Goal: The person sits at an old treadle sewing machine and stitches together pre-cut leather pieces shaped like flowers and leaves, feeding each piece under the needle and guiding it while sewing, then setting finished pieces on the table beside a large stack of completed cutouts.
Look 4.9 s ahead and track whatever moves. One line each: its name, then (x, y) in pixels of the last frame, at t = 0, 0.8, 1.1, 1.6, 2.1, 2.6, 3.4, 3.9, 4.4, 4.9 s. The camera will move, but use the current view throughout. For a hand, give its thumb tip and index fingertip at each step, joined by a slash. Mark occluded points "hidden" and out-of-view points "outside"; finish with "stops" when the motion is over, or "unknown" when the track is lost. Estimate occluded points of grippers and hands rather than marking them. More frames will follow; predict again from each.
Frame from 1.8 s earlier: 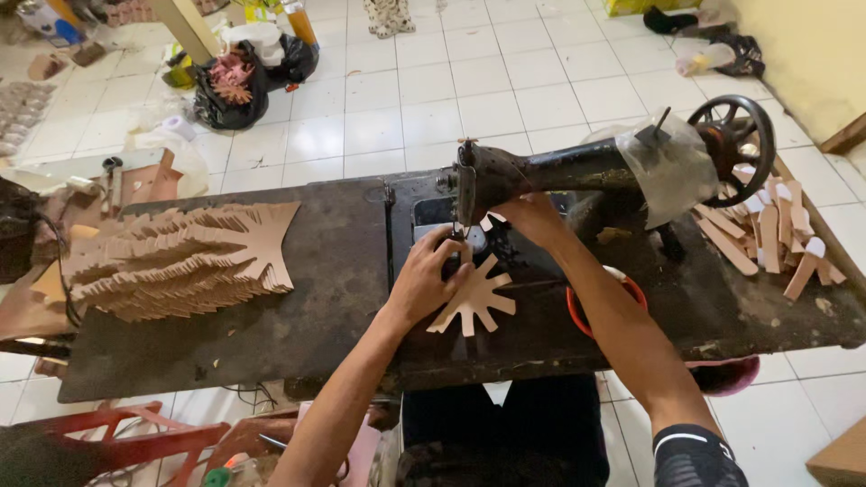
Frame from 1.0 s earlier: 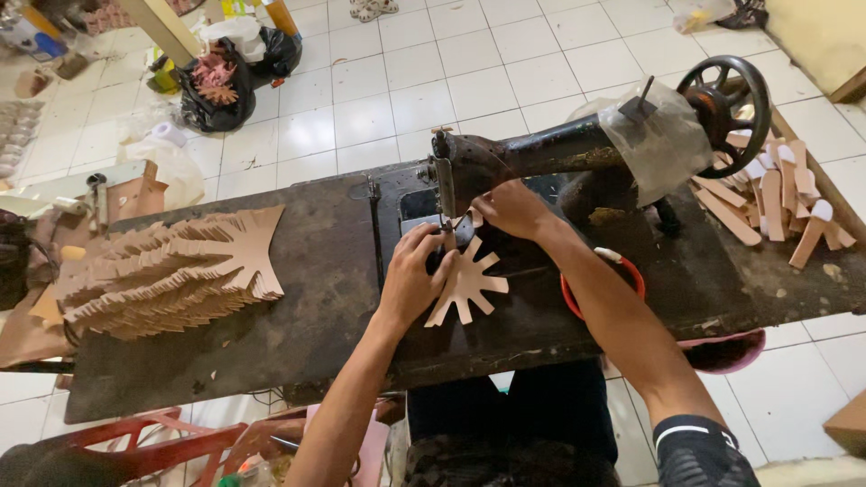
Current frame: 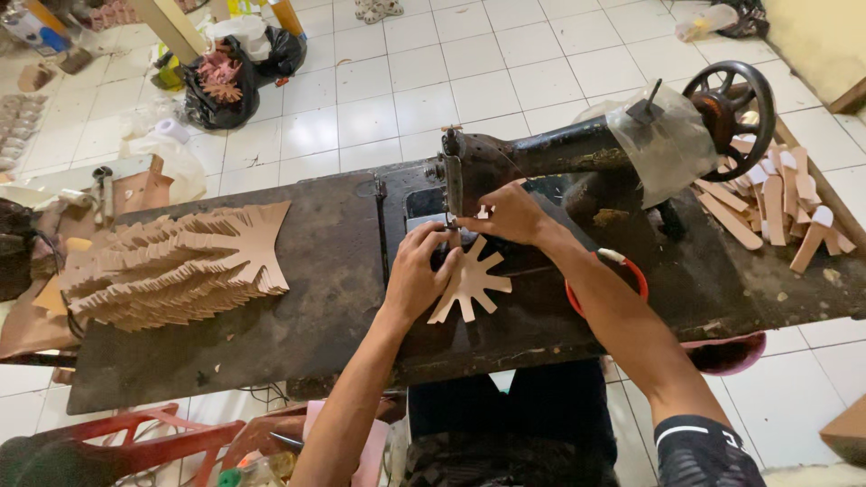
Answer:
red-handled scissors: (604, 272) (604, 272) (604, 272) (604, 272) (604, 272) (604, 272) (604, 272) (675, 294) (579, 307) (487, 296)
tan fan-shaped leather cutout: (487, 210) (498, 211) (500, 208) (486, 222) (484, 217) (489, 219) (523, 209) (501, 220) stops
tan fan-shaped leather cutout: (467, 280) (480, 275) (484, 271) (463, 285) (462, 285) (467, 277) (512, 267) (458, 282) stops
left hand: (456, 251)/(447, 235) (471, 250)/(462, 234) (473, 249)/(464, 233) (453, 260)/(446, 245) (454, 261)/(445, 246) (459, 255)/(452, 244) (500, 250)/(492, 239) (491, 209)/(493, 219) (461, 227)/(461, 227) (423, 232)/(424, 226)
right hand: (461, 223)/(475, 215) (488, 195)/(477, 166) (491, 195)/(502, 206) (484, 223)/(474, 221) (486, 221)/(482, 224) (487, 210)/(479, 206) (524, 205)/(528, 210) (649, 320)/(655, 281) (558, 319)/(577, 285) (484, 302)/(503, 289)

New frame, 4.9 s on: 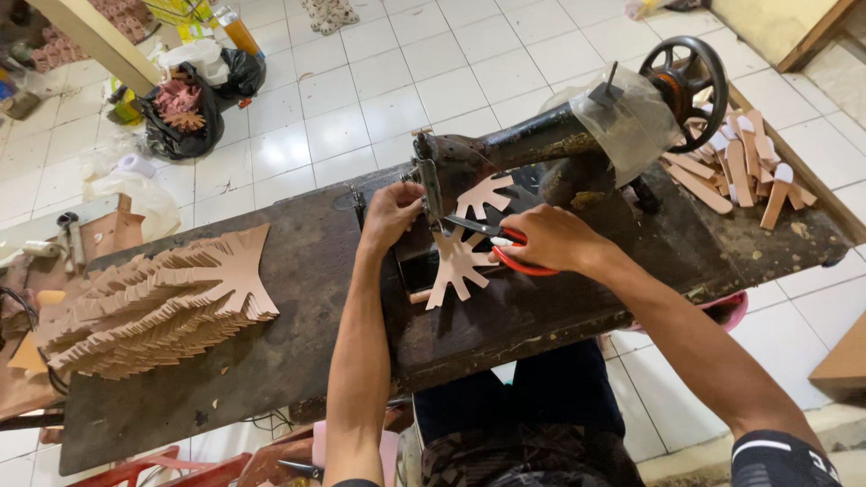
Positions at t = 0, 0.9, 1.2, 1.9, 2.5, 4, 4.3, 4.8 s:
red-handled scissors: (505, 241) (515, 241) (517, 242) (558, 250) (579, 241) stops
tan fan-shaped leather cutout: (483, 195) (366, 146) hidden hidden hidden hidden hidden hidden
tan fan-shaped leather cutout: (455, 262) (455, 262) (455, 262) (434, 275) (444, 230) (430, 197) (442, 189) (447, 185)
left hand: (426, 198)/(426, 193) (351, 182)/(344, 174) (377, 201)/(374, 188) (426, 276)/(419, 266) (454, 248)/(455, 225) (430, 228)/(426, 216) (455, 210)/(440, 192) (456, 210)/(445, 188)
right hand: (499, 252)/(514, 240) (502, 270)/(512, 234) (501, 266)/(510, 229) (540, 265)/(555, 235) (452, 184)/(456, 188) (465, 182)/(462, 187) (471, 179)/(464, 180) (475, 179)/(466, 178)

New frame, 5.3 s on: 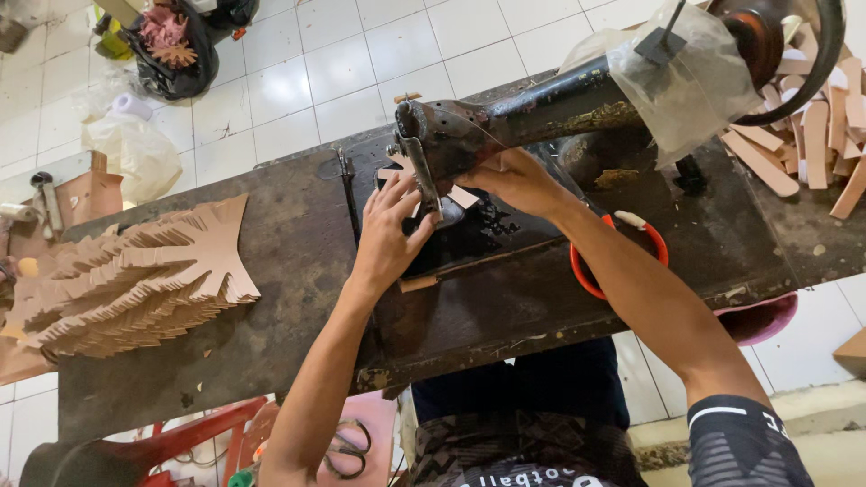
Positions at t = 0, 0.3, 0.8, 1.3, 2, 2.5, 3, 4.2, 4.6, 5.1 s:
tan fan-shaped leather cutout: (421, 185) (406, 185) (457, 256) (444, 253) (444, 245) (437, 242) (431, 233) (425, 198) (412, 191) (435, 264)
left hand: (434, 218)/(430, 189) (430, 225)/(420, 209) (477, 274)/(455, 248) (456, 291)/(469, 252) (475, 271)/(469, 249) (474, 271)/(466, 250) (468, 260)/(455, 246) (440, 234)/(432, 204) (435, 234)/(426, 214) (464, 281)/(445, 254)
right hand: (463, 180)/(452, 177) (468, 188)/(461, 192) (472, 191)/(465, 195) (462, 194)/(453, 193) (461, 193)/(467, 206) (456, 191)/(471, 205) (455, 188)/(463, 200) (467, 194)/(462, 198) stops

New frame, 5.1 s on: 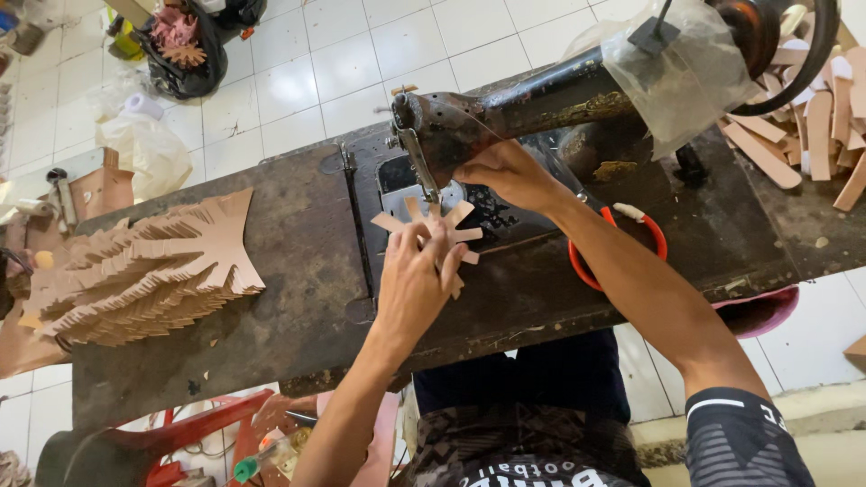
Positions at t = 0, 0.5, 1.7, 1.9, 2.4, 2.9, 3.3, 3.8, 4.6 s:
tan fan-shaped leather cutout: (432, 234) (433, 232) (420, 198) (416, 187) (404, 182) (435, 245) (440, 242) (437, 227) (422, 201)
left hand: (459, 250)/(441, 225) (453, 257)/(457, 237) (436, 219)/(417, 188) (435, 215)/(429, 190) (432, 225)/(412, 201) (454, 254)/(445, 230) (464, 263)/(471, 237) (478, 247)/(466, 229) (435, 220)/(414, 197)
right hand: (462, 175)/(453, 174) (456, 177)/(467, 184) (458, 180)/(451, 181) (459, 179)/(444, 170) (461, 180)/(448, 171) (453, 181)/(469, 195) (454, 181)/(472, 189) (455, 180)/(471, 191) (453, 182)/(446, 184)

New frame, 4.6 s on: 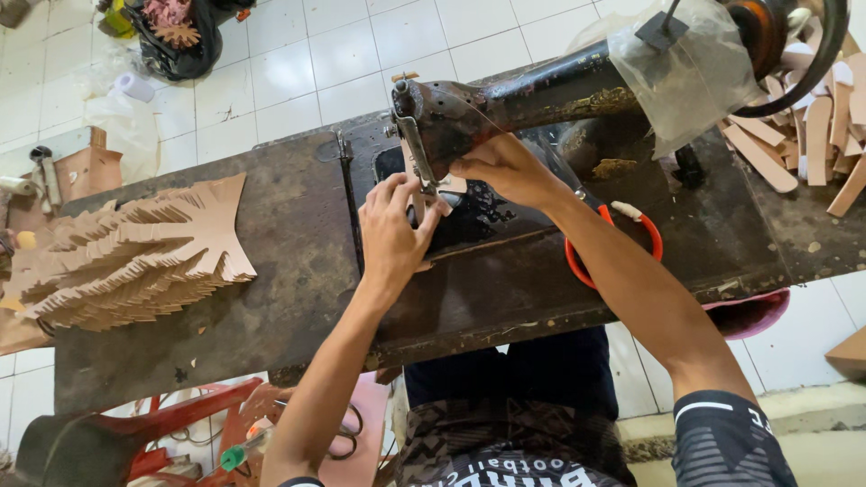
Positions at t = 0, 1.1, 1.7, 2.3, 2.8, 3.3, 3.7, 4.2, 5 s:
tan fan-shaped leather cutout: (424, 188) (418, 225) (437, 217) (425, 203) (419, 183) (420, 189) (390, 170) (421, 230) (420, 205)
left hand: (436, 208)/(415, 184) (450, 252)/(425, 223) (441, 245)/(440, 225) (418, 228)/(420, 210) (445, 213)/(420, 178) (436, 212)/(432, 190) (427, 222)/(411, 193) (452, 255)/(436, 235) (435, 246)/(431, 221)
right hand: (456, 169)/(448, 171) (457, 175)/(472, 188) (454, 174)/(481, 189) (454, 175)/(459, 183) (459, 177)/(442, 156) (456, 179)/(438, 154) (452, 179)/(437, 164) (450, 184)/(435, 161) (452, 182)/(437, 156)

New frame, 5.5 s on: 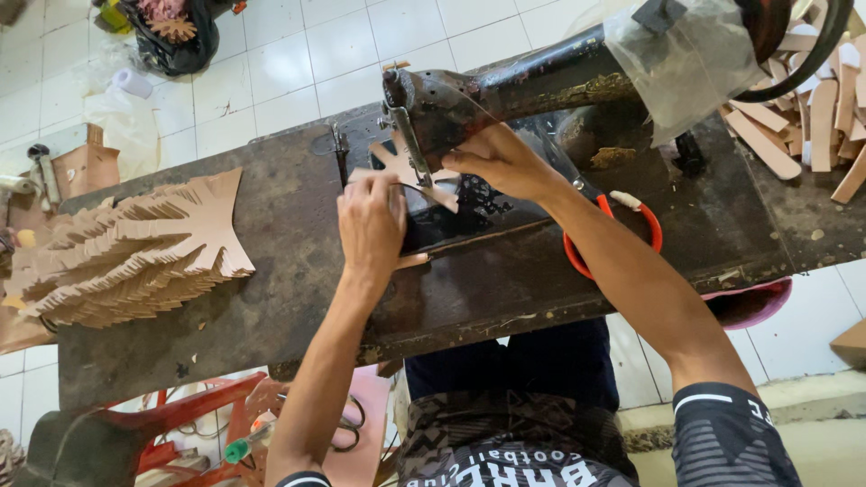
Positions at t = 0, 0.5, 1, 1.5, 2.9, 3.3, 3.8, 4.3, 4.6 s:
tan fan-shaped leather cutout: (405, 174) (431, 180) (411, 177) (382, 119) (382, 119) (382, 119) hidden hidden hidden
tan fan-shaped leather cutout: (211, 223) (211, 223) (211, 223) (185, 233) (448, 254) (446, 238) (446, 242) (444, 228) (442, 226)
left hand: (401, 192)/(393, 178) (426, 211)/(415, 172) (409, 209)/(403, 179) (217, 208)/(187, 188) (416, 258)/(402, 225) (421, 236)/(408, 204) (421, 238)/(408, 204) (422, 233)/(409, 200) (409, 219)/(400, 203)
right hand: (447, 164)/(433, 145) (451, 186)/(437, 153) outside (490, 260)/(488, 230) (434, 194)/(433, 164) (416, 138)/(410, 42) (454, 152)/(466, 171) (450, 165)/(474, 179) (536, 213)/(538, 169)

